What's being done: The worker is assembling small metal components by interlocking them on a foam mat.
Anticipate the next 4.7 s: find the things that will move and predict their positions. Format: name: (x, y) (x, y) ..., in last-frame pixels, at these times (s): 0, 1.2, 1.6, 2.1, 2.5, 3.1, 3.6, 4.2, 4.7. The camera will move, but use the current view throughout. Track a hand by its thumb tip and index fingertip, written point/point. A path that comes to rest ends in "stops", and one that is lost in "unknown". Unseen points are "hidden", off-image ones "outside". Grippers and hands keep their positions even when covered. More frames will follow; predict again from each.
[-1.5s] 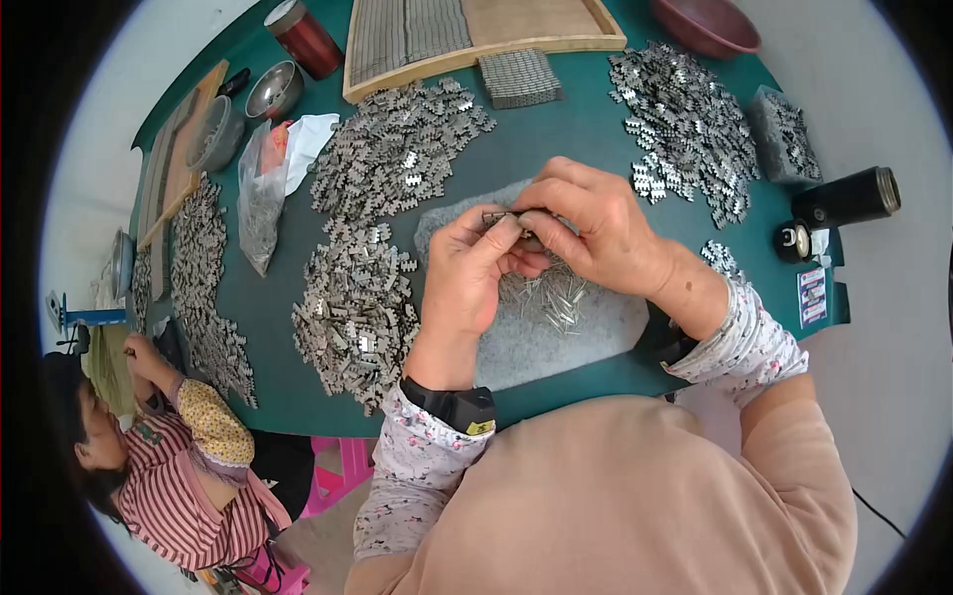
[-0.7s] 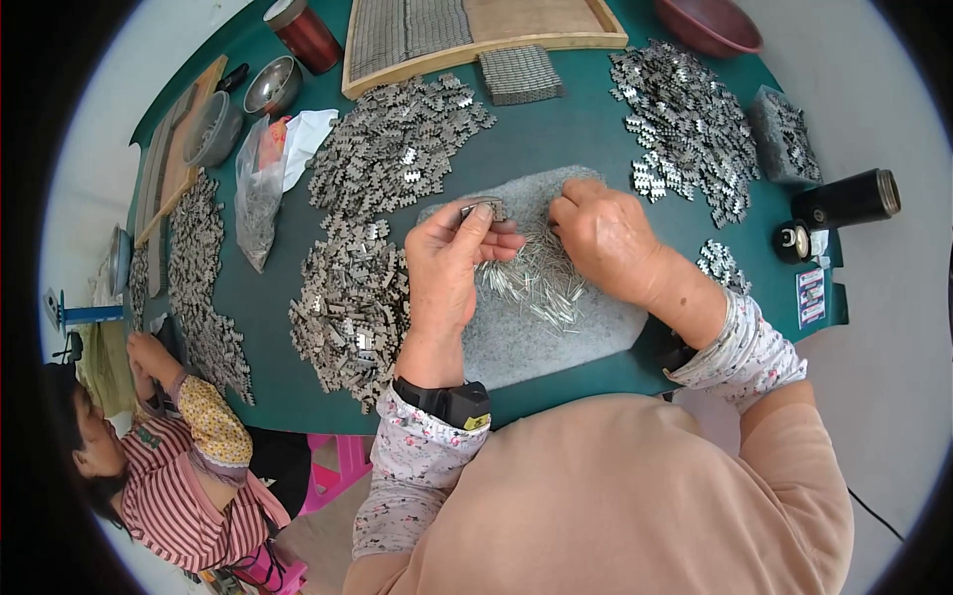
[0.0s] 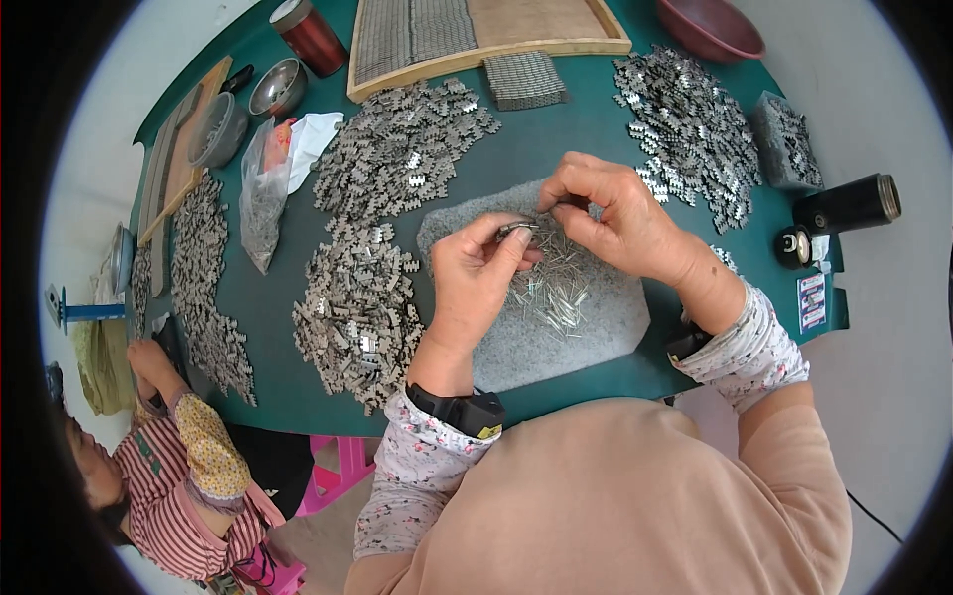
metal watch band segment: (515, 228) (510, 226) (495, 222) (519, 227) (530, 234) (534, 239) (529, 237) (541, 243) (541, 239)
left hand: (525, 232)/(533, 224) (515, 223)/(529, 227) (506, 221)/(514, 223) (524, 230)/(536, 228) (534, 238)/(548, 237) (540, 244)/(551, 252) (535, 244)/(548, 254) (524, 234)/(551, 232) (513, 233)/(543, 231)
right hand: (571, 213)/(555, 200) (530, 237)/(520, 209) (576, 238)/(578, 226) (578, 226)/(580, 218) (540, 214)/(545, 209) (546, 225)/(551, 213) (542, 238)/(534, 222) (539, 267)/(526, 214) (538, 259)/(527, 202)

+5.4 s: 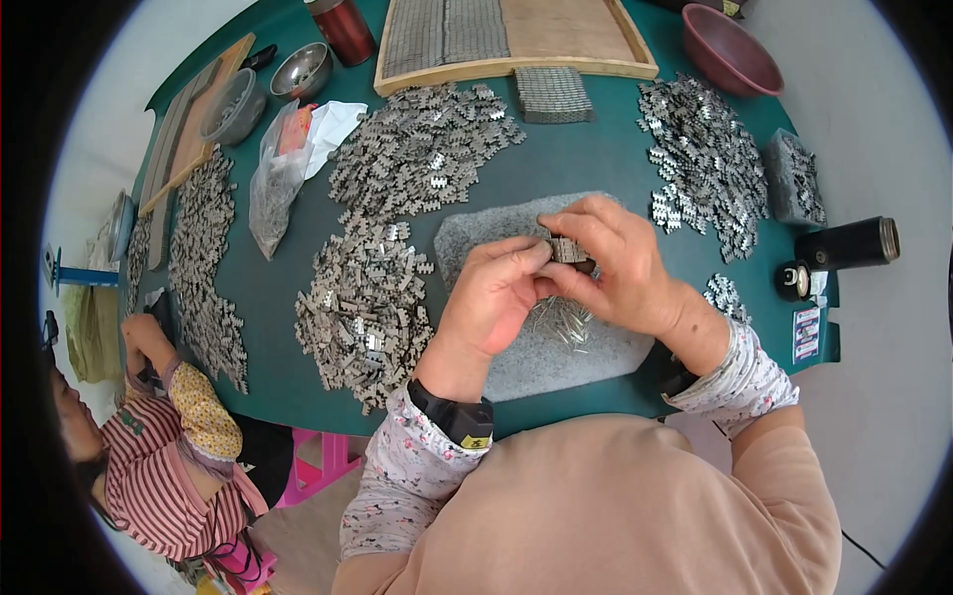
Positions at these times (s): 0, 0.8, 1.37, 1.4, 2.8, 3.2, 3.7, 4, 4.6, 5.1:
metal watch band segment: (564, 250) (555, 241) (567, 255) (571, 255) (424, 208) (443, 196) (404, 209) (425, 204) (478, 214) (502, 219)
left hand: (538, 244)/(561, 246) (538, 244)/(556, 246) (545, 247)/(564, 250) (548, 247)/(567, 251) (434, 198)/(442, 202) (416, 192)/(435, 201) (410, 196)/(421, 196) (406, 194)/(429, 197) (438, 196)/(488, 207) (474, 202)/(514, 217)
right hand: (556, 270)/(555, 220) (564, 259)/(556, 218) (563, 267)/(558, 231) (563, 267)/(558, 232) (513, 193)/(507, 173) (484, 183)/(476, 174) (493, 187)/(483, 173) (479, 187)/(475, 179) (587, 209)/(587, 197) (591, 212)/(593, 197)

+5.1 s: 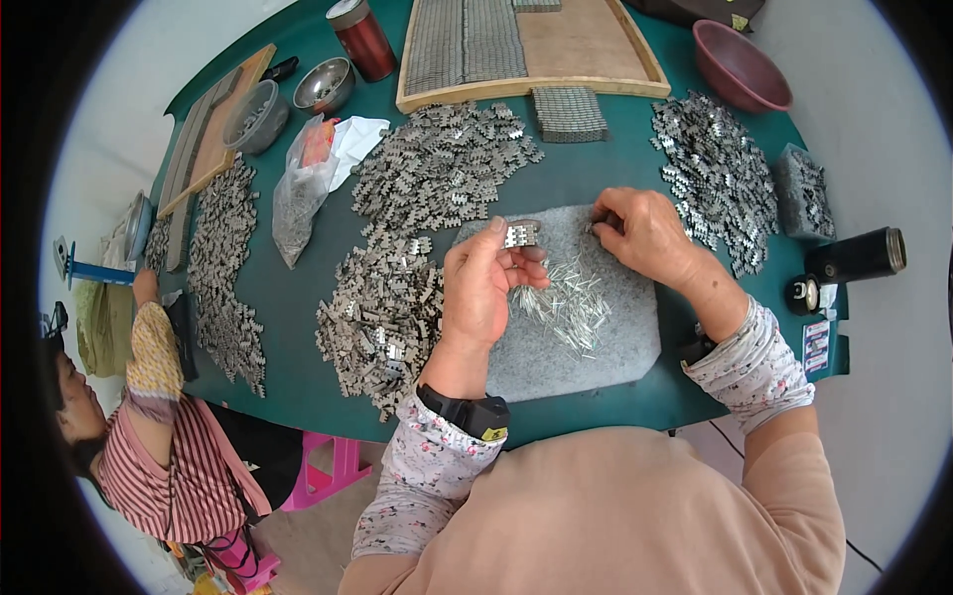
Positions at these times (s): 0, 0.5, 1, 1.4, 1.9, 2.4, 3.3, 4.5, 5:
metal watch band segment: (520, 235) (513, 232) (516, 245) (522, 246) (509, 244) (511, 245) (543, 260) (545, 246) (578, 245)
small metal link: hidden (590, 228) (593, 230) (563, 243) hidden hidden hidden hidden hidden
left hand: (493, 218)/(531, 233) (517, 235)/(530, 232) (534, 244)/(539, 241) (538, 247)/(543, 237) (524, 240)/(531, 236) (528, 242)/(533, 239) (561, 265)/(567, 258) (570, 241)/(573, 260) (553, 222)/(592, 242)
right hand: (605, 228)/(607, 214) (612, 222)/(603, 210) (600, 236)/(603, 223) (574, 251)/(575, 232) (621, 221)/(616, 207) (598, 262)/(595, 249) (586, 250)/(590, 244) (664, 237)/(667, 226) (654, 250)/(656, 239)

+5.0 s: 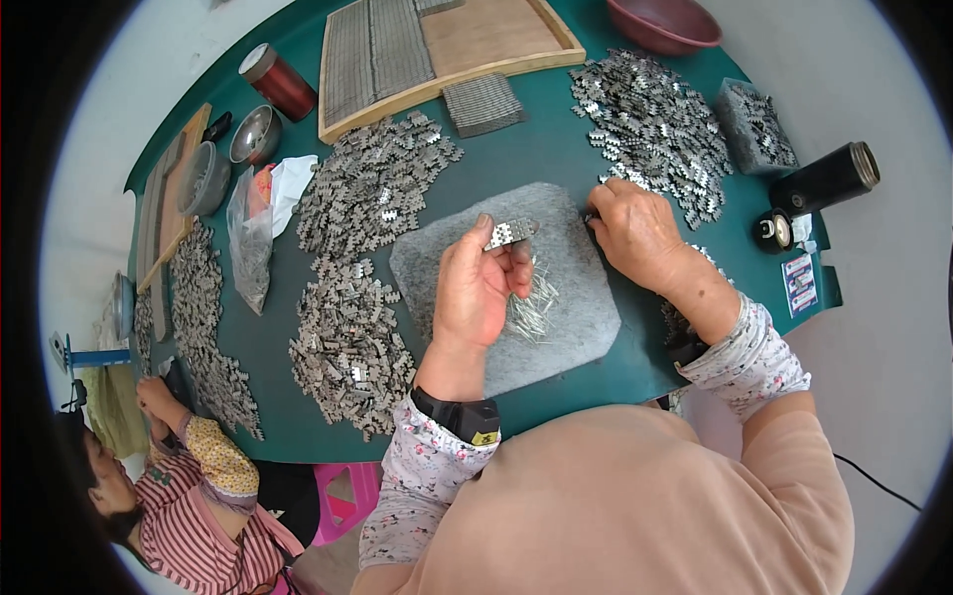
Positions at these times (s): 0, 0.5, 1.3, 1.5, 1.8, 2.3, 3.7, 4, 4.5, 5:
metal watch band segment: (509, 234) (480, 231) (495, 236) (501, 238) (453, 229) (463, 231) (492, 248) (480, 247) (464, 242) (463, 237)
small metal link: (590, 217) (563, 232) (535, 229) (537, 230) hidden hidden hidden hidden hidden hidden
left hand: (477, 217)/(526, 227) (483, 222)/(509, 226) (513, 234)/(517, 227) (522, 236)/(522, 229) (473, 222)/(480, 221) (482, 224)/(487, 219) (507, 238)/(517, 238) (510, 239)/(519, 245) (496, 233)/(500, 238) (490, 228)/(496, 227)
right hand: (599, 220)/(599, 207) (592, 213)/(590, 206) (541, 240)/(546, 227) (542, 239)/(547, 225) (556, 236)/(555, 230) (550, 253)/(549, 243) (530, 267)/(529, 233) (596, 203)/(594, 185) (621, 192)/(623, 184) (598, 175)/(605, 172)

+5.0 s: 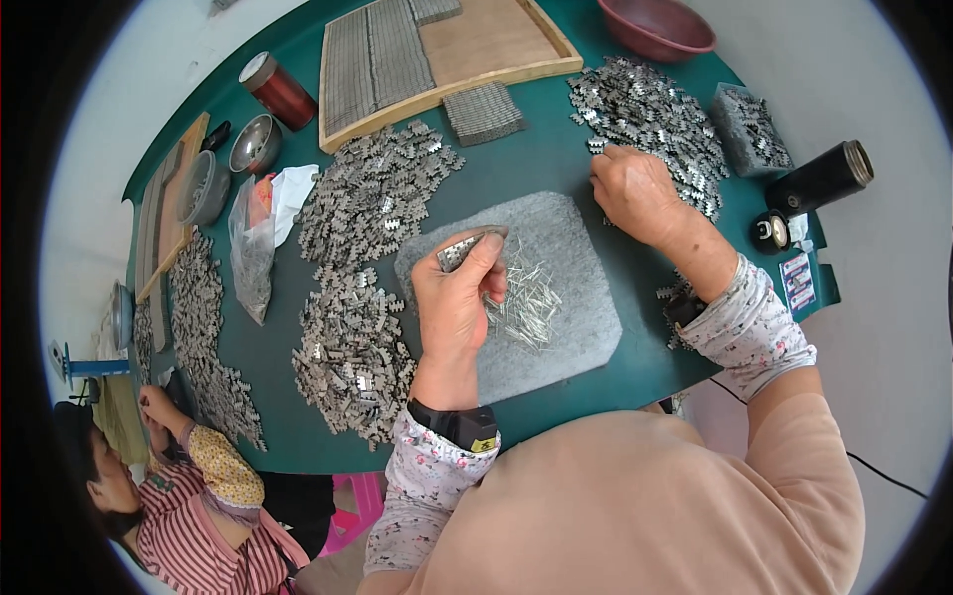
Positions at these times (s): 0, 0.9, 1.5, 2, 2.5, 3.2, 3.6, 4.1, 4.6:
metal watch band segment: (468, 245) (466, 248) (460, 245) (457, 247) (465, 247) (476, 246) (479, 244) (481, 244) (430, 238)
right hand: (598, 183)/(605, 180) (563, 227)/(564, 218) (531, 243)/(536, 235) (545, 243)/(542, 235) (558, 229)/(553, 212) (528, 236)/(528, 221) (531, 234)/(529, 217) (535, 236)/(534, 220) (547, 223)/(538, 212)

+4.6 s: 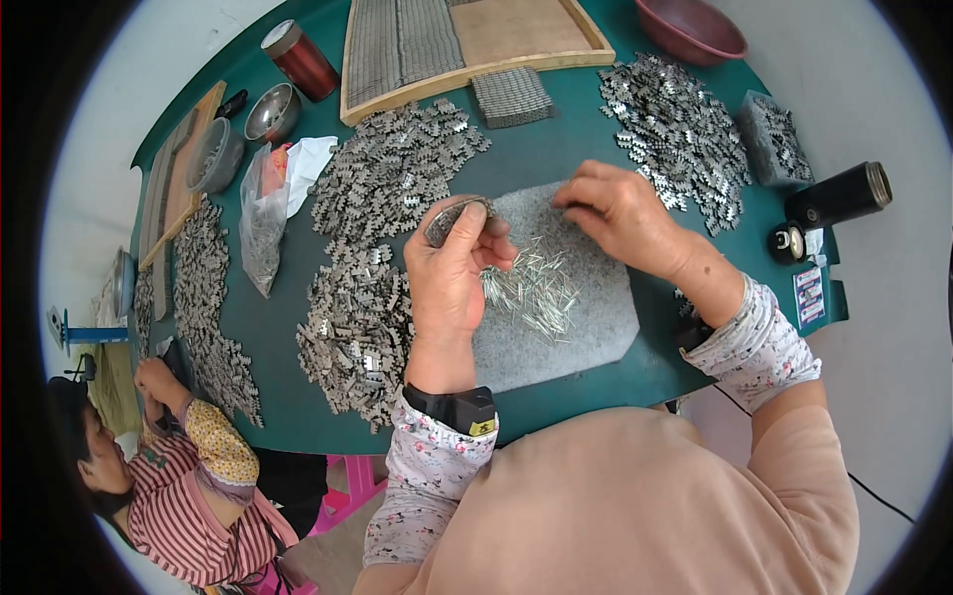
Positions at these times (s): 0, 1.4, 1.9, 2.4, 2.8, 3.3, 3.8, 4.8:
metal watch band segment: (454, 217) (507, 227) (511, 236) (528, 241) (560, 258) (546, 223) (537, 224) (520, 227)
left hand: (478, 207)/(487, 206) (531, 229)/(536, 218) (533, 235)/(539, 230) (551, 236)/(557, 239) (574, 241)/(579, 247) (518, 209)/(553, 216) (508, 206)/(544, 223) (550, 224)/(550, 222)
right hand: (573, 212)/(565, 200) (550, 206)/(554, 200) (550, 223)/(551, 211) (573, 265)/(575, 228) (604, 272)/(606, 242) (643, 191)/(642, 186) (618, 202)/(620, 200) (576, 228)/(583, 216)

